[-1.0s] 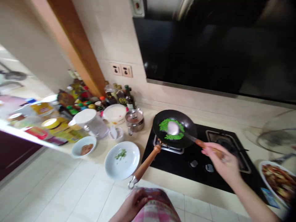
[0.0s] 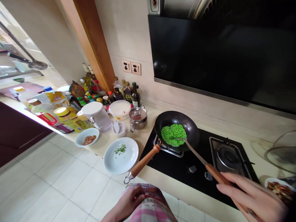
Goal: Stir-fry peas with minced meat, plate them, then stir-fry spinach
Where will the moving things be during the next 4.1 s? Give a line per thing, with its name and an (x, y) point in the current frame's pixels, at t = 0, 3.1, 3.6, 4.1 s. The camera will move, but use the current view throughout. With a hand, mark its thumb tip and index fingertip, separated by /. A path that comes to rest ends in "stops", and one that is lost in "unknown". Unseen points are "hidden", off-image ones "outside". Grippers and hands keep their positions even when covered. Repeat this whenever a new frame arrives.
metal spatula with wooden handle: (206, 164) hidden hidden (210, 151)
pale blue shallow plate: (121, 155) (119, 154) (122, 156) (116, 148)

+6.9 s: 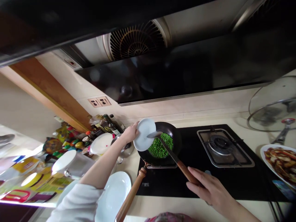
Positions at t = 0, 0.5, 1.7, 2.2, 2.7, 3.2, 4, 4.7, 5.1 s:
metal spatula with wooden handle: (174, 156) (174, 156) (183, 156) (180, 140) (171, 141) (176, 150) (177, 154) stops
pale blue shallow plate: (144, 134) (144, 135) (138, 133) (128, 135) (130, 136) (127, 140) (141, 137) (131, 145) (130, 150)
left hand: (136, 131)/(139, 122) (136, 131)/(140, 122) (129, 133)/(131, 123) (117, 139)/(118, 130) (119, 140)/(118, 131) (116, 148)/(115, 140) (130, 153)/(130, 137) (124, 160)/(117, 143) (123, 165)/(121, 155)
right hand: (194, 186)/(188, 170) (196, 183)/(186, 179) (200, 172)/(191, 171) (186, 137)/(189, 138) (179, 152)/(174, 150) (194, 166)/(181, 165) (195, 180)/(189, 172) (193, 177)/(188, 171) (189, 166)/(180, 165)

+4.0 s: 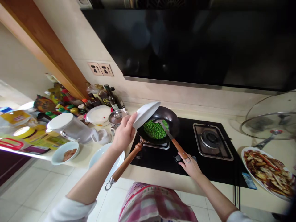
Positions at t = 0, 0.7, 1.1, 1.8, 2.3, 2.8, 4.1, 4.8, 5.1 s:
metal spatula with wooden handle: (172, 139) (172, 139) (173, 139) (171, 131) (171, 122) (161, 139) (163, 133) (168, 137) (168, 139)
pale blue shallow plate: (146, 114) (135, 119) (132, 125) (113, 144) (109, 150) (106, 148) (101, 165) (104, 165) (110, 161)
left hand: (132, 126)/(135, 112) (126, 132)/(120, 114) (124, 136)/(121, 127) (100, 158)/(97, 147) (94, 164)/(91, 153) (92, 162)/(90, 151) (90, 179)/(87, 173) (98, 174)/(93, 173) (85, 169)/(86, 170)
right hand: (182, 161)/(179, 154) (181, 158)/(178, 154) (183, 149)/(175, 147) (180, 142)/(174, 139) (177, 120)/(178, 120) (174, 151)/(163, 151) (176, 142)/(165, 140) (184, 155)/(172, 151) unknown

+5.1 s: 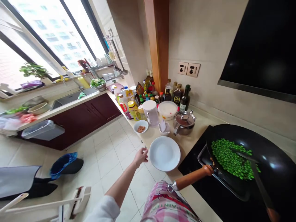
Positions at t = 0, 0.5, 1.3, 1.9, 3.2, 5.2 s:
metal spatula with wooden handle: (282, 205) (280, 208) outside outside outside (276, 204)
small pale blue bowl: (141, 127) (141, 128) (239, 151) (248, 153) (264, 146) hidden
lump of minced meat: (141, 129) (142, 130) (221, 144) hidden (236, 160) (236, 160)
left hand: (148, 148)/(148, 148) (142, 133)/(142, 130) (231, 144)/(221, 139) (247, 144)/(233, 142) (253, 147)/(252, 135) unknown

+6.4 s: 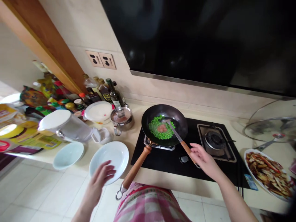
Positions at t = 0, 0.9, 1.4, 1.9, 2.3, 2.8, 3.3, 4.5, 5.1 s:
metal spatula with wooden handle: (181, 141) (181, 135) (182, 141) (186, 141) (189, 152) (183, 145) (175, 140) (183, 142) (182, 145)
left hand: (105, 168)/(108, 165) (137, 172)/(138, 166) (137, 173)/(139, 168) (137, 175)/(139, 169) stops
right hand: (192, 153)/(189, 145) (196, 153)/(189, 144) (192, 153)/(185, 144) (191, 150)/(185, 141) (199, 162)/(189, 151) (190, 153)/(183, 144) (189, 154)/(183, 144) (193, 157)/(186, 147) (190, 153)/(183, 143)

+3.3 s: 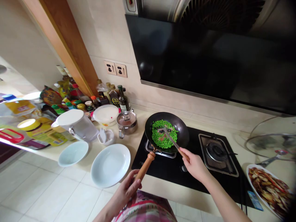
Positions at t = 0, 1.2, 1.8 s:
metal spatula with wooden handle: (177, 147) (184, 150) (184, 153)

